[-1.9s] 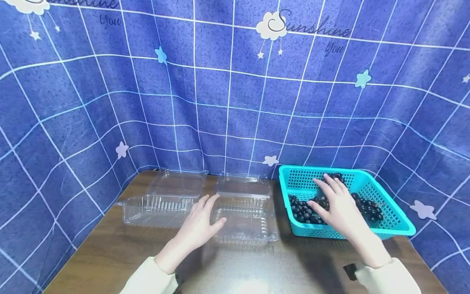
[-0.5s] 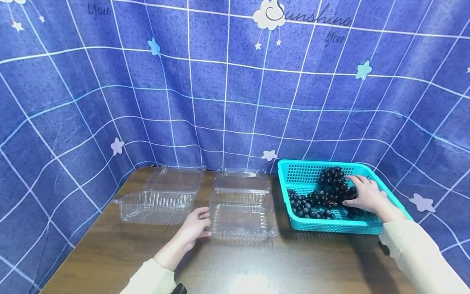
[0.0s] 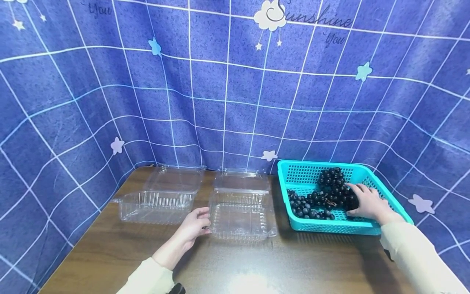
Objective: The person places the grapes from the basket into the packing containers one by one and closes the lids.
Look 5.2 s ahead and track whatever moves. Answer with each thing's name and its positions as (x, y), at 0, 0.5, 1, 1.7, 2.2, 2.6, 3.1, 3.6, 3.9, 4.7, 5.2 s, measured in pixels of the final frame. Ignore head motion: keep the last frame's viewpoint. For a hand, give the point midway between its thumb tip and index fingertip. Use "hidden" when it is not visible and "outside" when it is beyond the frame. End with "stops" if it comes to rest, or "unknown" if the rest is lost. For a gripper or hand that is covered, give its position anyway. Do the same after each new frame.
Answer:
bunch of black grapes: (344, 191) (343, 192) (342, 192) (343, 191) (345, 193) (345, 191) (343, 188) (342, 189) (341, 186) (336, 176) (324, 172)
right hand: (341, 198) (342, 201) (346, 209) (354, 200) (356, 192) (355, 182) (351, 175) (344, 167) (343, 164) (340, 147) (330, 136)

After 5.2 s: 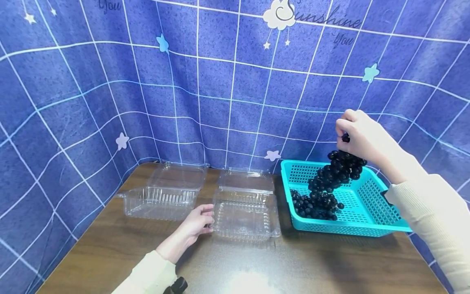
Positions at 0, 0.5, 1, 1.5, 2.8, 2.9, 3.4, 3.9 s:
bunch of black grapes: (337, 171) (327, 163) (314, 160) (302, 159) (260, 172) (256, 174) (241, 187) (234, 198)
right hand: (337, 137) (327, 128) (313, 124) (299, 119) (256, 129) (252, 132) (234, 149) (225, 160)

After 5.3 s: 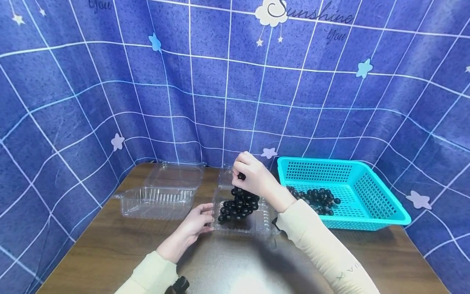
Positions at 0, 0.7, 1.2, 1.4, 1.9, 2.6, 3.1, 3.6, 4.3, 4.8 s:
bunch of black grapes: (241, 204) (249, 214) (249, 215) (249, 215) (250, 210) (250, 207) (246, 210) (247, 207) (243, 209) (242, 211)
right hand: (234, 174) (245, 188) (248, 196) (243, 200) (233, 205) (227, 215) (234, 200) (248, 197) (242, 205) (240, 204)

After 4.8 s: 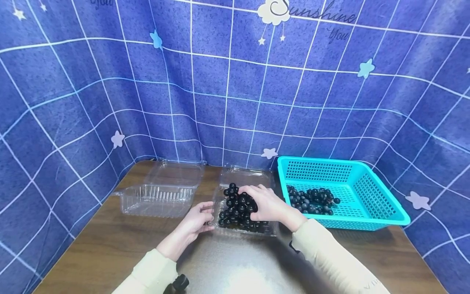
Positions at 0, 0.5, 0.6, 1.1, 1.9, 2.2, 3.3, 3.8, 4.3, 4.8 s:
right hand: (240, 203) (238, 207) (237, 208) (235, 208) (239, 203) (245, 197) (283, 187) (294, 197) (296, 207) (296, 220)

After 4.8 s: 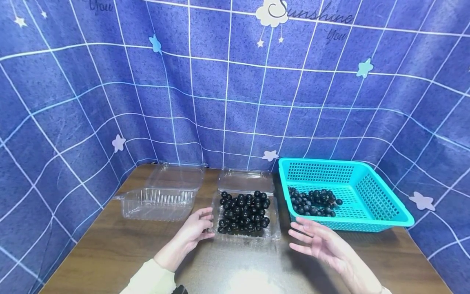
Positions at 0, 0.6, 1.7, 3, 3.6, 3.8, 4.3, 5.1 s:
left hand: (207, 218) (207, 218) (207, 219) (206, 212) (210, 197) (212, 190) (210, 168) (212, 152)
right hand: (297, 222) (291, 229) (275, 225) stops

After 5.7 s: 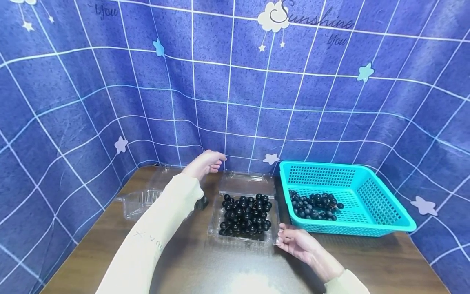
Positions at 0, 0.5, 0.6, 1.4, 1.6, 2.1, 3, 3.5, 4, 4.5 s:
left hand: (217, 159) (218, 167) (218, 170) (219, 184) (218, 185) (217, 188) (217, 183) (217, 181) (216, 177) (219, 166)

